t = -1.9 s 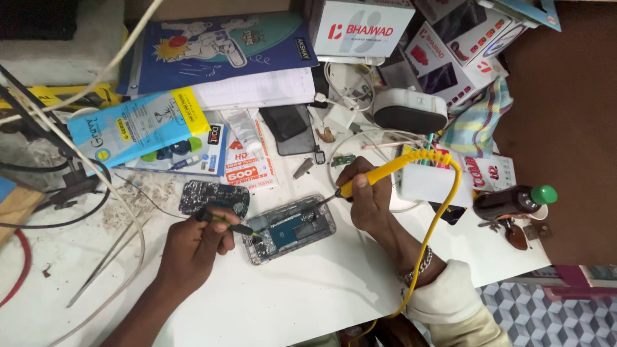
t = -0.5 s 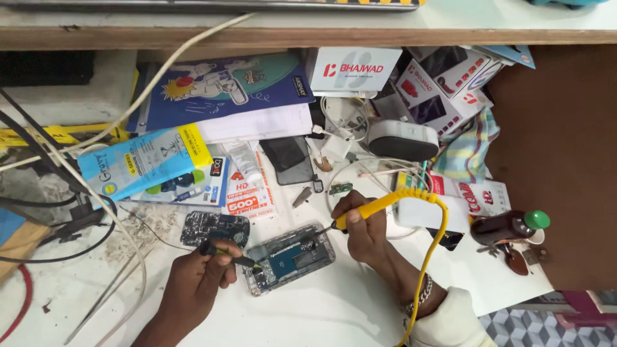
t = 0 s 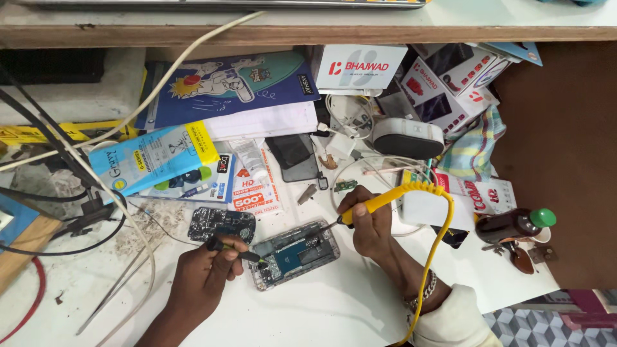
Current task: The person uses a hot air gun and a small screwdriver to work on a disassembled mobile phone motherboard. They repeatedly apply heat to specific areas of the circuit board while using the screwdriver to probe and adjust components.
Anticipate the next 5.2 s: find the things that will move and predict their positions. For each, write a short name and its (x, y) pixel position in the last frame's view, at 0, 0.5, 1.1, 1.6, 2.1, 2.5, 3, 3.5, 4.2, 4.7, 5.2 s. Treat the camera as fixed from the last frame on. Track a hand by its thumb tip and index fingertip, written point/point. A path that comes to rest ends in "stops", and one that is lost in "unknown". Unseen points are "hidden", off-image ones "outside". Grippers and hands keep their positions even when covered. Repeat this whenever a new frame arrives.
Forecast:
black and green screwdriver: (234, 251) (233, 251) (228, 248) (227, 245) (227, 249) stops
left hand: (234, 251)/(244, 249) (234, 251)/(242, 250) (229, 247)/(238, 247) (227, 244)/(234, 243) (230, 248)/(235, 248) (229, 248)/(234, 248) stops

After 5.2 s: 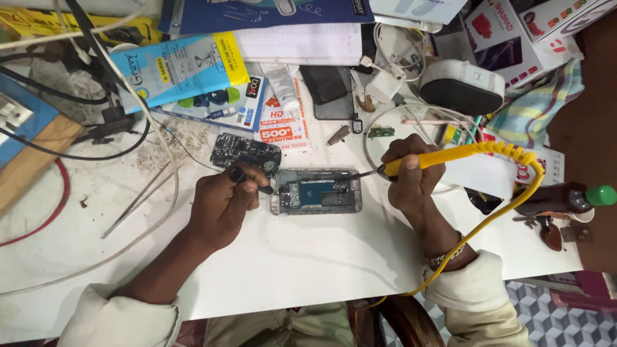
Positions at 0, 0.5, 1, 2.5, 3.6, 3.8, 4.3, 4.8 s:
black and green screwdriver: (253, 182) (249, 183) (259, 187) (264, 187) (266, 187) (266, 187) (266, 187) (243, 173)
left hand: (254, 183)/(262, 186) (251, 182)/(259, 184) (261, 188)/(270, 189) (267, 185)/(274, 187) (271, 187)/(275, 188) (271, 187)/(275, 188) (269, 188)/(274, 189) (235, 172)/(249, 165)
right hand: (413, 156)/(390, 158) (414, 156)/(390, 157) (410, 153)/(387, 156) (411, 153)/(389, 156) (414, 153)/(393, 156) (417, 155)/(396, 157) (414, 158)/(394, 161) (422, 150)/(397, 147)

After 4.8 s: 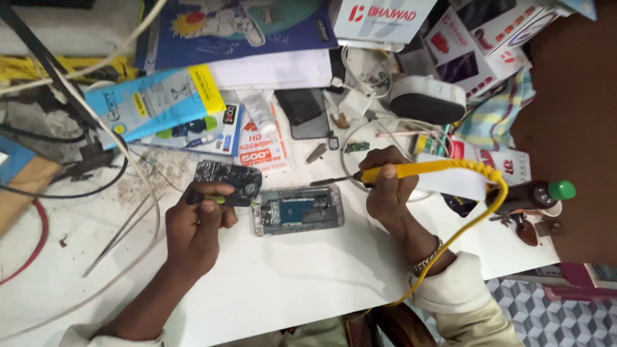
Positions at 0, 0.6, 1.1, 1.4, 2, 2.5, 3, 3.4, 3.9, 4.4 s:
yellow soldering iron: (393, 172) (438, 132) (380, 162) (362, 171) (369, 166) (372, 161) (390, 153) (403, 147) (424, 146) (437, 140)
black and green screwdriver: (222, 200) (215, 188) (223, 215) (208, 218) (223, 205) (231, 210) (237, 210) (238, 216) stops
black circuit board: (228, 180) (228, 180) (228, 180) (228, 180) (228, 180) (231, 191) (223, 185) (218, 186) (212, 174) (212, 174)
left hand: (213, 200)/(228, 192) (178, 177)/(208, 182) (200, 186)/(207, 226) (213, 182)/(209, 214) (245, 198)/(253, 203) (244, 210)/(250, 201) (247, 213)/(247, 195) (248, 218)/(248, 204) (252, 224)/(252, 193) (253, 229)/(255, 195)
right hand: (390, 167)/(369, 165) (471, 122)/(431, 125) (379, 134)/(370, 172) (348, 155)/(353, 191) (357, 145)/(356, 183) (368, 141)/(361, 176) (399, 128)/(382, 161) (425, 121)/(391, 151) (452, 122)/(411, 150) (467, 119)/(421, 143)

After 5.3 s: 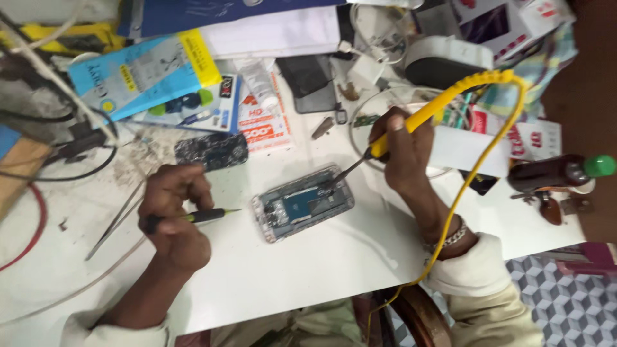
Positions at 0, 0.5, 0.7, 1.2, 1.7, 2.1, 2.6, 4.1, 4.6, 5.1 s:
yellow soldering iron: (400, 132) (426, 115) (410, 123) (391, 136) (397, 137) (418, 127) (442, 122) (440, 102) (439, 103) (418, 124)
black and green screwdriver: (189, 218) (204, 200) (217, 199) (235, 213) (238, 213) (236, 216) (231, 210) (217, 178) (225, 175) (236, 174)
left hand: (169, 225)/(194, 165) (216, 188)/(206, 159) (237, 194)/(226, 163) (259, 215)/(260, 191) (262, 216)/(264, 209) (256, 221)/(256, 216) (253, 213)/(250, 209) (218, 172)/(213, 156) (227, 176)/(222, 157) (243, 178)/(237, 165)
right hand: (397, 115)/(377, 137) (456, 86)/(416, 113) (428, 96)/(394, 124) (388, 122)/(372, 142) (401, 120)/(381, 135) (445, 130)/(416, 112) (462, 135)/(438, 100) (477, 101)/(436, 89) (479, 100)/(435, 90) (436, 106)/(402, 127)

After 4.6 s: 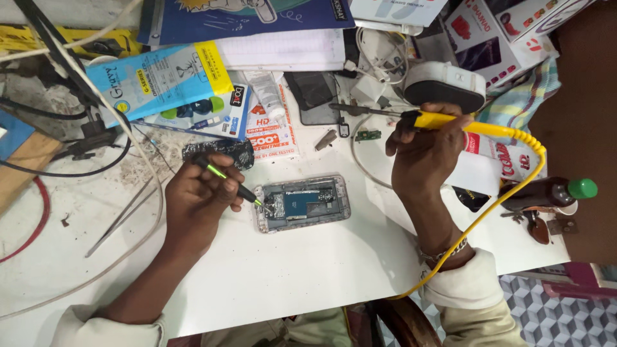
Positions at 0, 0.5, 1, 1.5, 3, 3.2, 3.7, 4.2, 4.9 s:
yellow soldering iron: (436, 120) (417, 139) (402, 146) (400, 148) (399, 148) (408, 139) (405, 150) (404, 149) (400, 151)
black and green screwdriver: (231, 182) (242, 181) (246, 183) (247, 183) (252, 188) (249, 188) (246, 189) (246, 189) (251, 192)
left hand: (234, 183)/(229, 164) (249, 185)/(243, 173) (253, 187)/(249, 173) (256, 188)/(252, 173) (255, 193)/(257, 182) (252, 194)/(254, 183) (252, 195)/(255, 184) (255, 193)/(254, 182) (258, 195)/(258, 184)
right hand: (473, 119)/(432, 108) (433, 123)/(401, 142) (402, 131)/(387, 150) (399, 135)/(384, 154) (396, 136)/(384, 152) (421, 125)/(392, 140) (403, 136)/(389, 153) (397, 134)/(385, 152) (395, 137)/(382, 153)

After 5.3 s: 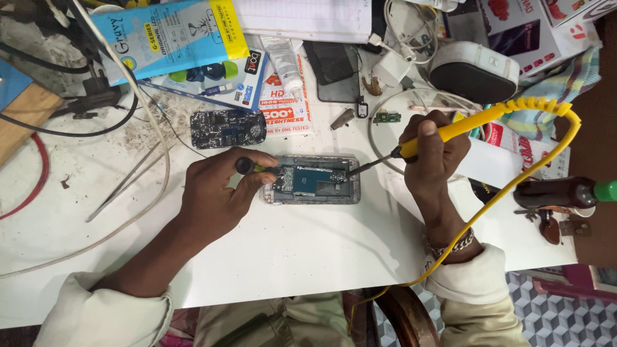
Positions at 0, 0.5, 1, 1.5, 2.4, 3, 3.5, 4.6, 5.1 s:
yellow soldering iron: (429, 140) (433, 138) (441, 139) (429, 142) (420, 136) (414, 137) (414, 136) (401, 135) (402, 135)
left hand: (267, 171)/(269, 161) (272, 173)/(267, 162) (271, 173)/(266, 162) (270, 172)/(265, 161) (271, 173)/(267, 161) (273, 176)/(267, 161) (264, 167)/(260, 154) (268, 169)/(256, 160) (268, 168)/(256, 161)
right hand: (431, 123)/(411, 138) (436, 120)/(416, 137) (445, 124)/(422, 137) (429, 126)/(410, 141) (419, 122)/(401, 133) (409, 125)/(394, 131) (409, 125)/(393, 131) (397, 128)/(379, 133) (397, 129)/(380, 135)

